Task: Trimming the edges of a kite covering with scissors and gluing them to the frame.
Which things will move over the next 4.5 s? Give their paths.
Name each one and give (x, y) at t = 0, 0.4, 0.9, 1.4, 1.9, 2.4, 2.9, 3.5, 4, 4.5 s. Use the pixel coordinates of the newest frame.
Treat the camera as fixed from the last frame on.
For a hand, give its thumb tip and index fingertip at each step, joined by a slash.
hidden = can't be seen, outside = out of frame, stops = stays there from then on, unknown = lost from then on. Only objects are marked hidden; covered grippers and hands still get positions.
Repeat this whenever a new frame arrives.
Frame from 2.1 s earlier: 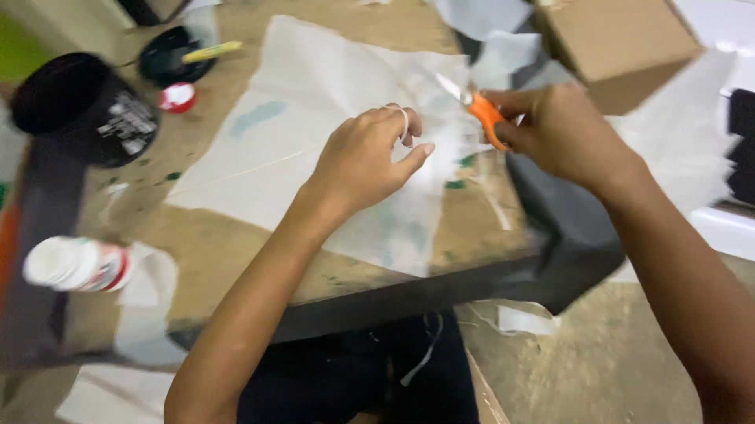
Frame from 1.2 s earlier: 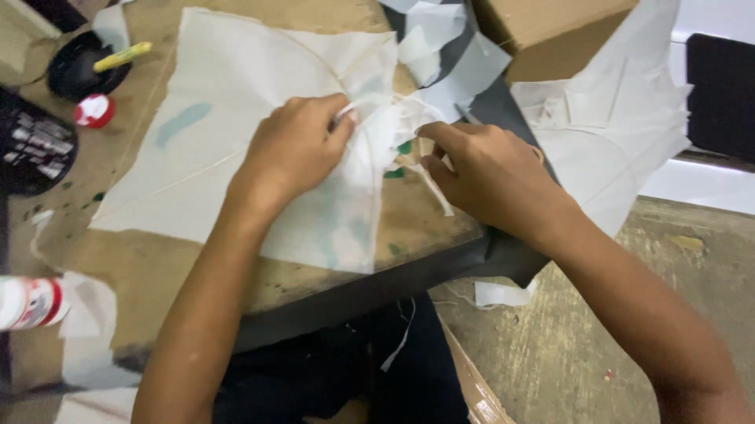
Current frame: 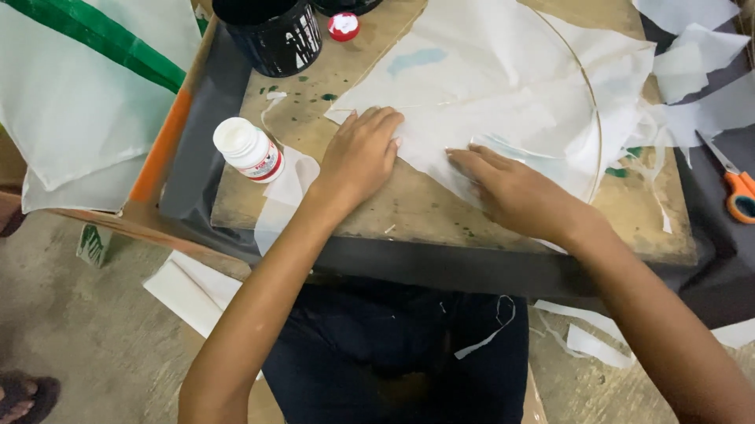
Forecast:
white kite with bamboo frame: (501, 100) (506, 98) (499, 82) (494, 86) (502, 86) (508, 90) (506, 94) (508, 96) (504, 83) (502, 67)
left hand: (394, 140)/(403, 117) (408, 150)/(404, 124) (418, 158)/(411, 129) (417, 166)/(419, 138) (440, 188)/(447, 160) (464, 210)/(472, 188) (401, 156)/(410, 141) (367, 123)/(366, 103) (361, 101)/(368, 91) (373, 106)/(367, 91)
right hand: (486, 190)/(453, 152) (486, 189)/(471, 150) (470, 183)/(455, 145) (467, 187)/(459, 148) (477, 176)/(467, 142) (482, 176)/(472, 143) (470, 196)/(468, 147) (486, 160)/(496, 125) (399, 94)/(378, 59) (399, 74)/(379, 46)

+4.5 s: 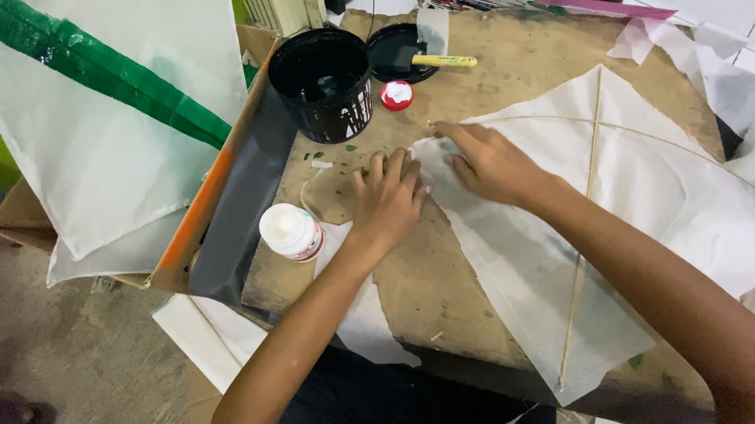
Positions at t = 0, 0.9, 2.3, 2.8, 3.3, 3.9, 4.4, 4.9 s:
white kite with bamboo frame: (590, 194) (588, 208) (565, 200) stops
white glue bottle with red label: (293, 233) (293, 233) (337, 211) (374, 195) (368, 207) stops
left hand: (424, 185)/(417, 166) (406, 166)/(404, 154) (297, 186)/(332, 175) (351, 176)/(362, 150) (352, 188)/(365, 164) stops
right hand: (456, 157)/(438, 128) (445, 157)/(436, 131) (351, 237)/(345, 224) (393, 242)/(382, 213) (398, 256)/(392, 219) (399, 256)/(386, 226) (386, 259)/(375, 228) (404, 260)/(380, 219)

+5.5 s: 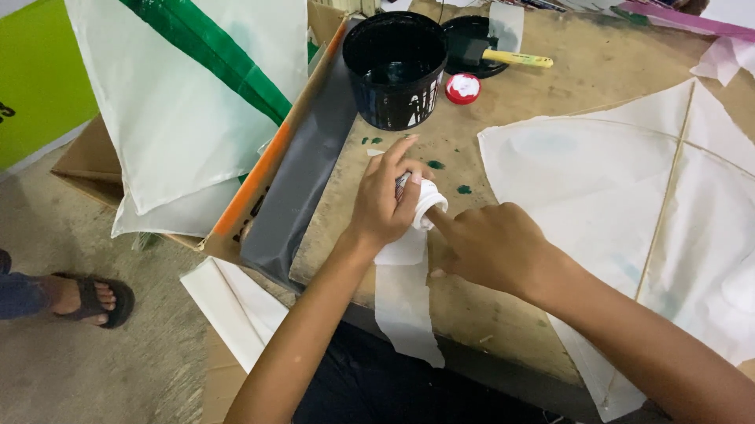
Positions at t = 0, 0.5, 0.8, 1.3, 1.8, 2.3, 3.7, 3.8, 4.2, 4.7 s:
white kite with bamboo frame: (665, 206) (665, 206) (665, 206) (665, 206) (665, 206) (671, 224) (665, 215) (662, 212) (661, 206) (666, 204)
white glue bottle with red label: (425, 200) (426, 203) (420, 204) (398, 183) (378, 165) stops
left hand: (415, 176)/(420, 138) (418, 178)/(425, 143) (406, 175)/(414, 143) (364, 150)/(375, 128) (396, 151)/(389, 122) (470, 176)/(483, 143) (458, 160)/(470, 111) (456, 159)/(468, 109) (452, 154)/(465, 108) (447, 146)/(456, 99)
right hand: (443, 259)/(440, 213) (437, 266)/(435, 223) (444, 265)/(439, 222) (488, 212)/(459, 184) (517, 222)/(503, 167) (517, 228)/(507, 181) (494, 166)/(494, 123) (489, 170)/(492, 138) (479, 177)/(475, 155) (477, 177)/(475, 151)

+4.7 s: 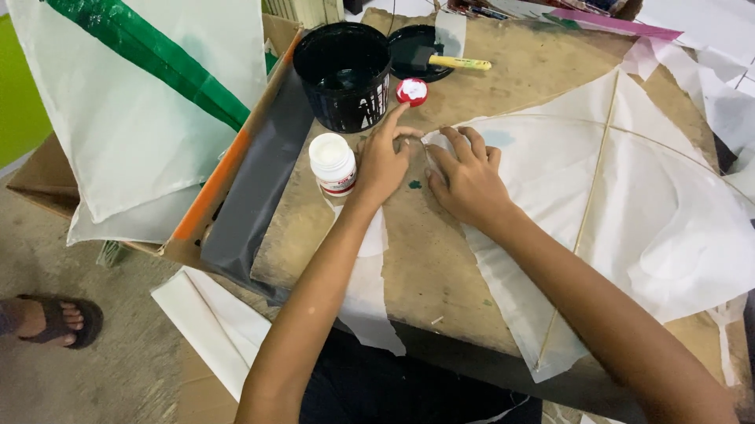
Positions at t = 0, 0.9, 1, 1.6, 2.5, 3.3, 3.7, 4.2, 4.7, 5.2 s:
white glue bottle with red label: (334, 164) (334, 164) (334, 164) (334, 164) (334, 164) (334, 164) (334, 164) (341, 156) (361, 172) (377, 201)
left hand: (404, 145)/(409, 101) (411, 156)/(418, 108) (412, 156)/(418, 110) (411, 159)/(418, 114) (414, 159)/(422, 111) (417, 155)/(425, 116) (412, 141)/(415, 101) (315, 140)/(312, 117) (327, 147)/(337, 117) (364, 184)/(378, 151)
right hand: (434, 173)/(430, 149) (423, 174)/(427, 153) (425, 180)/(428, 156) (447, 201)/(447, 173) (451, 225)/(449, 202) (450, 231)/(451, 199) (466, 194)/(456, 157) (359, 194)/(342, 153) (371, 220)/(357, 178) (388, 251)/(383, 219)

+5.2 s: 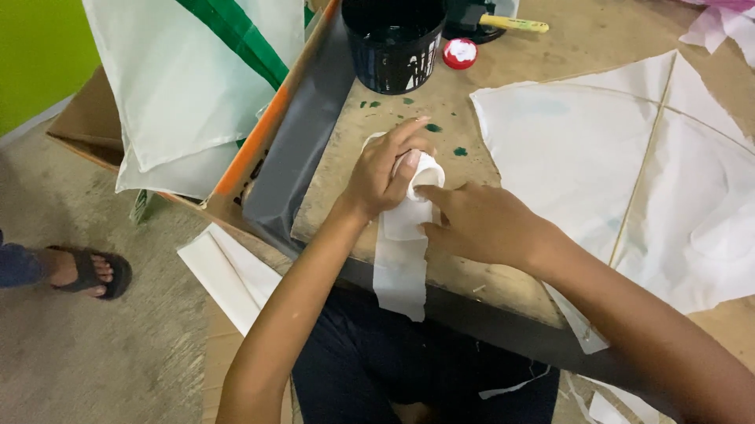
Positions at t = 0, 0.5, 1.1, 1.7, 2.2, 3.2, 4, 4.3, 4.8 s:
white glue bottle with red label: (420, 173) (424, 179) (424, 181) (420, 181) (377, 140) (381, 147) stops
left hand: (413, 153)/(430, 119) (427, 160)/(438, 129) (428, 165)/(438, 134) (420, 158)/(434, 129) (369, 122)/(359, 80) (483, 131)/(497, 98) (475, 120)/(480, 86) (479, 117)/(477, 82) (482, 117)/(485, 83)
right hand: (431, 224)/(425, 192) (444, 223)/(432, 194) (446, 229)/(439, 195) (448, 229)/(428, 195) (488, 174)/(472, 130) (502, 194)/(493, 156) (485, 195)/(490, 157) (490, 219)/(498, 177) (508, 220)/(513, 170)

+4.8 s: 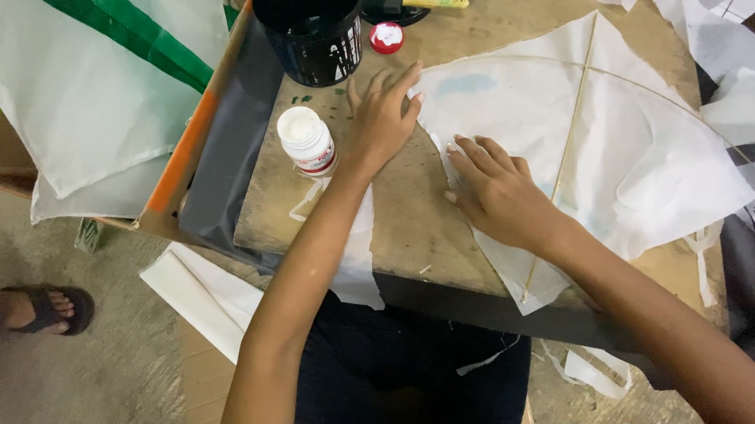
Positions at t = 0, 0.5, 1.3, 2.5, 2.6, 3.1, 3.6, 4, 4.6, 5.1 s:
white glue bottle with red label: (307, 141) (307, 141) (307, 141) (307, 141) (307, 141) (307, 141) (307, 131) (362, 153) (388, 179) (387, 175)
left hand: (420, 99)/(417, 65) (414, 98)/(407, 66) (425, 107)/(414, 75) (444, 138)/(456, 102) (435, 138)/(444, 107) (342, 140)/(342, 116) (283, 121)/(285, 92) (356, 130)/(365, 90) (401, 159)/(410, 124) (395, 142)/(393, 88)
right hand: (454, 198)/(451, 148) (451, 197)/(449, 162) (441, 226)/(453, 182) (481, 228)/(472, 178) (476, 220)/(467, 173) (390, 187)/(370, 150) (338, 172)/(317, 120) (383, 205)/(378, 170) (412, 226)/(422, 203) (408, 233)/(405, 190)

